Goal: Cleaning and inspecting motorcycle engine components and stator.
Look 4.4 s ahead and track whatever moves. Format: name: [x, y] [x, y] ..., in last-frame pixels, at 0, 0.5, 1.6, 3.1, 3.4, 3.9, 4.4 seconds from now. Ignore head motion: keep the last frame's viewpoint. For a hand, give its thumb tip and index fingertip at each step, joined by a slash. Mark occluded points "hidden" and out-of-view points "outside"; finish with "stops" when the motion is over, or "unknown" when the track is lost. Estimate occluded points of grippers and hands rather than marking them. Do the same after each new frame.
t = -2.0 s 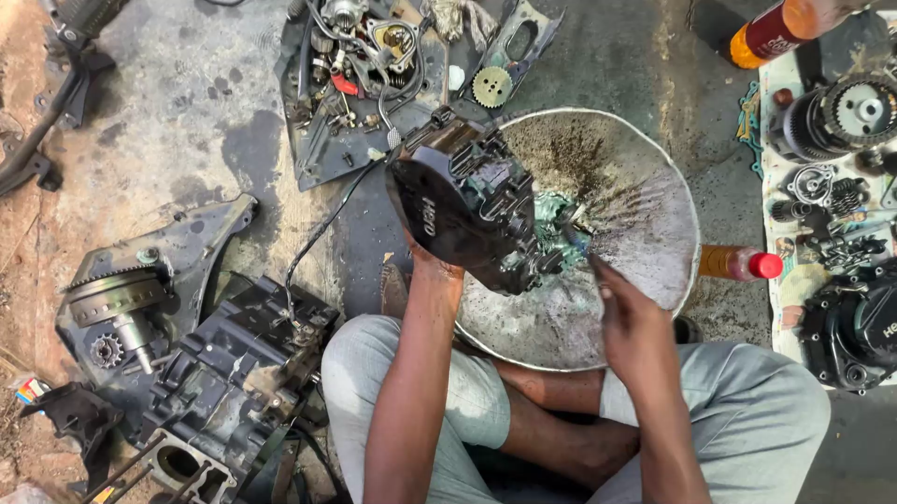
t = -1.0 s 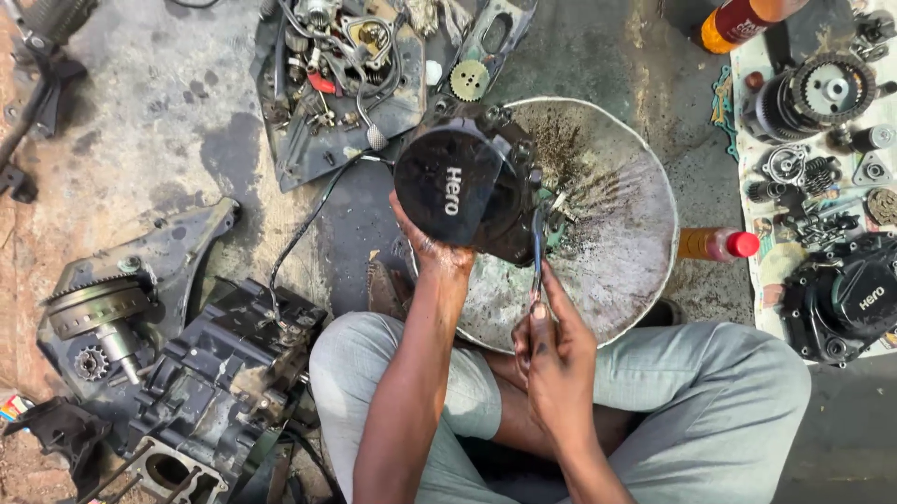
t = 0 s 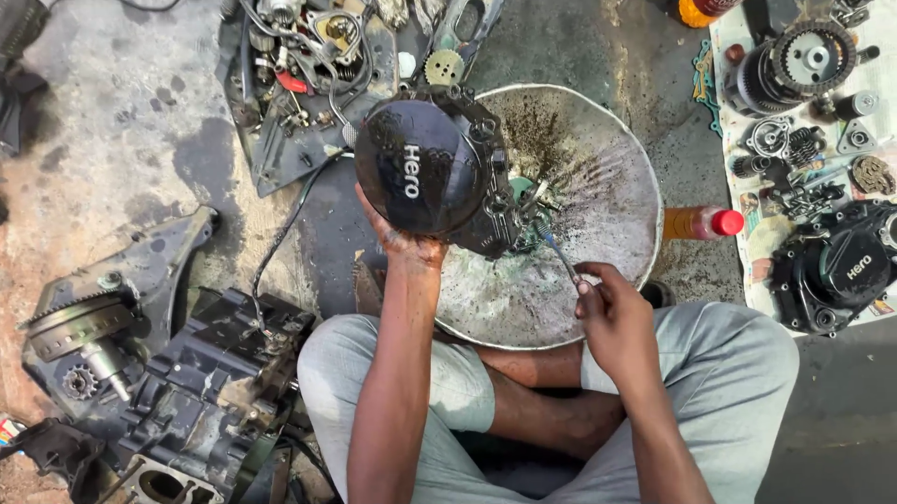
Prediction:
black Hero stator cover with wire: [435, 171] [435, 168] [450, 176] [459, 182] [467, 186] [468, 188] [476, 192]
blue toothbrush: [563, 262] [527, 255] [544, 299] [537, 265] [544, 263] [577, 268] [591, 236]
left hand: [358, 185]/[392, 152] [363, 183]/[401, 154] [368, 194]/[400, 156] [403, 159]/[437, 157] [425, 152]/[451, 168] [394, 157]/[435, 156] [401, 172]/[424, 172]
right hand: [580, 287]/[576, 270] [533, 301]/[528, 302] [565, 318]/[572, 317] [568, 294]/[558, 282] [573, 283]/[566, 280] [616, 296]/[609, 285] [618, 282]/[612, 259]

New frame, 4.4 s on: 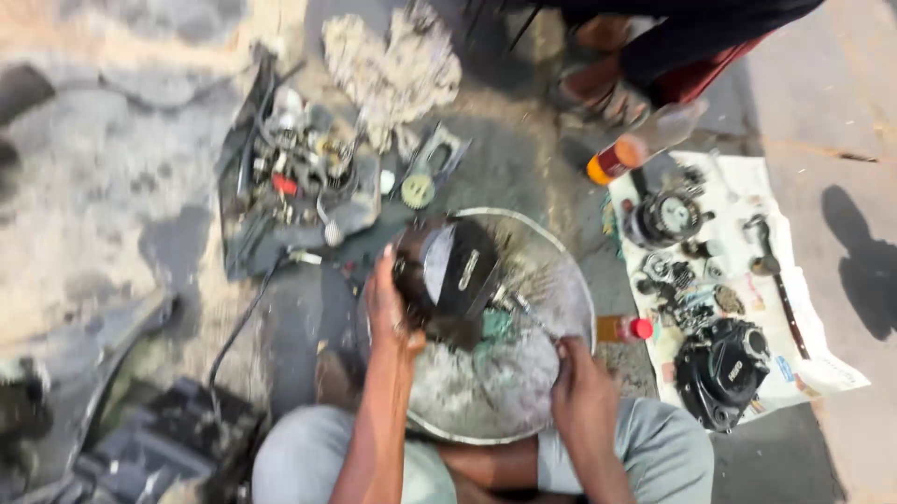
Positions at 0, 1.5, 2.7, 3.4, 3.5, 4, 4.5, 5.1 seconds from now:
black Hero stator cover with wire: [448, 274] [454, 295] [448, 286] [452, 291] [453, 289] [452, 289] [435, 287] [442, 277]
blue toothbrush: [540, 322] [490, 295] [460, 318] [470, 324] [489, 300] [479, 313] [497, 343] [474, 333]
left hand: [386, 250]/[404, 253] [395, 261]/[420, 250] [392, 258]/[420, 251] [400, 259]/[422, 251] [405, 257]/[424, 254] [404, 259]/[417, 260] [374, 262]/[398, 248] [386, 254]/[414, 243]
right hand: [563, 362]/[557, 343] [528, 338]/[525, 314] [490, 363]/[482, 339] [493, 365]/[493, 338] [501, 357]/[498, 332] [503, 351]/[504, 332] [523, 366]/[524, 364] [487, 358]/[487, 353]

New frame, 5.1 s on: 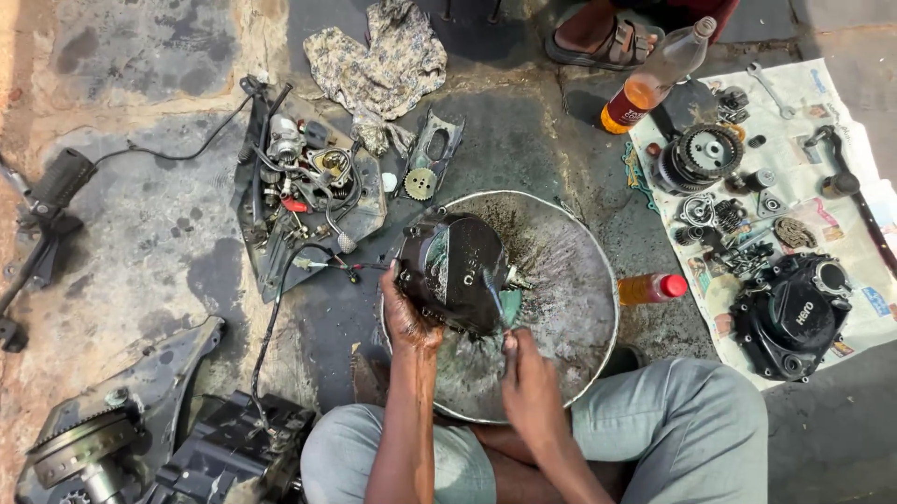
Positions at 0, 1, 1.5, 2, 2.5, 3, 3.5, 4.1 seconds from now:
black Hero stator cover with wire: [451, 270] [465, 264] [459, 268] [463, 269] [478, 263] [489, 256] [492, 261] [478, 267]
blue toothbrush: [502, 316] [525, 346] [521, 362] stops
red-capped plastic bottle of amber liquid: [650, 288] [650, 288] [650, 288] [650, 288] [634, 288] [631, 285] [688, 253] [644, 254]
left hand: [392, 260]/[418, 243] [417, 260]/[434, 265] [414, 256]/[433, 258] [417, 252]/[440, 259] [469, 253]/[477, 264] [525, 276]/[508, 276] [523, 315]/[532, 292] [512, 280]/[515, 268]
right hand: [510, 340]/[511, 336] [538, 343]/[546, 339] [593, 337]/[599, 332] [678, 298]/[682, 279] [636, 324]/[633, 282] [625, 306]/[638, 291] [701, 231]/[671, 239] [633, 259]/[651, 223]

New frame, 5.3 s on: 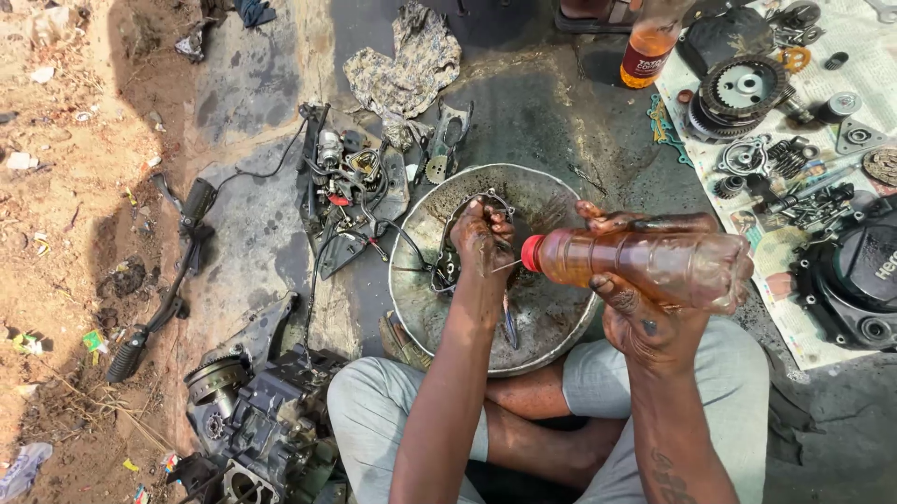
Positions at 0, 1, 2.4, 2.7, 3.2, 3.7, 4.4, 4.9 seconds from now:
red-capped plastic bottle of amber liquid: [638, 263] [668, 238] [696, 239] [689, 238] [664, 237] [655, 237] [659, 212] [680, 231]
left hand: [472, 200]/[479, 203] [513, 196]/[520, 205] [487, 197]/[521, 214] [447, 199]/[516, 200] [496, 208]/[510, 219] [500, 223]/[501, 230] [516, 229]/[490, 215] [503, 266]/[479, 241]
right hand: [600, 284]/[655, 229] [643, 243]/[686, 196] [664, 255]/[729, 194] [655, 259]/[715, 202] [604, 261]/[668, 211] [598, 253]/[640, 209] [639, 217]/[677, 190] [726, 225]/[732, 229]

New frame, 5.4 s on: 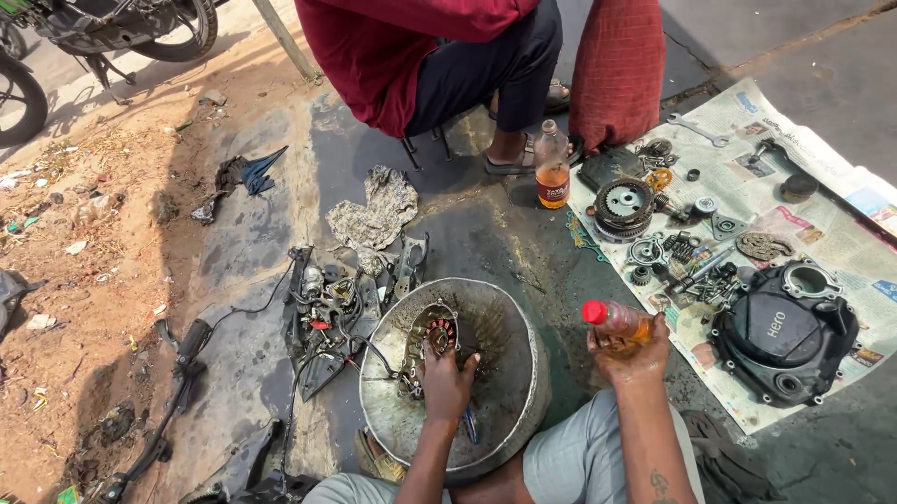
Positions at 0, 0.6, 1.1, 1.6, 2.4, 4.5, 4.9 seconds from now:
black Hero stator cover with wire: [437, 344] [436, 348] [429, 344] [433, 346] [432, 346] [445, 311] [429, 308]
red-capped plastic bottle of amber liquid: [621, 321] [606, 311] [593, 309] [599, 296] [597, 300] hidden [484, 284]
left hand: [477, 356]/[457, 353] [475, 359]/[455, 352] [469, 362]/[444, 350] [481, 355]/[469, 353] [481, 353]/[471, 347] [453, 310]/[477, 313] [420, 311]/[439, 333]
right hand: [663, 320]/[633, 313] [640, 306]/[623, 306] [613, 306]/[603, 304] [617, 292]/[607, 291] [622, 295]/[613, 293] unknown

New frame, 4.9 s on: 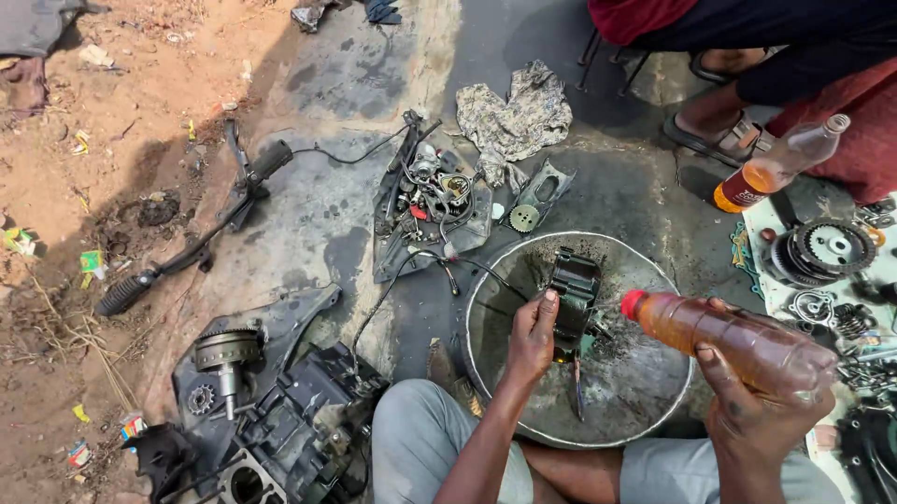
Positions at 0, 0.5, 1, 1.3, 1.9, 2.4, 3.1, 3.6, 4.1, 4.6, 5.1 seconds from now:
black Hero stator cover with wire: [572, 300] [576, 303] [574, 300] [568, 309] [560, 302] [559, 295] [553, 292] [556, 301] [554, 296] [534, 293] [544, 300]
red-capped plastic bottle of amber liquid: [729, 340] [803, 382] [794, 392] [764, 406] [771, 408] [727, 404] [717, 398] [725, 415] [730, 416] [702, 415] [700, 419]
left hand: [553, 294]/[554, 323] [556, 301]/[556, 328] [554, 298]/[560, 321] [543, 305]/[550, 326] [525, 297]/[554, 304] [531, 293]/[542, 316] [530, 287]/[550, 300] [549, 296]/[557, 300] [569, 307]/[567, 299] [571, 321]/[559, 303] [540, 296]/[546, 302]
right hand: [709, 343]/[757, 327] [755, 373]/[845, 362] [747, 390]/[851, 375] [724, 399]/[798, 372] [719, 404]/[821, 392] [695, 403]/[768, 375] [683, 401]/[745, 394] [689, 405]/[732, 381] [693, 414]/[739, 377] [677, 422]/[727, 399] [669, 431]/[739, 420]

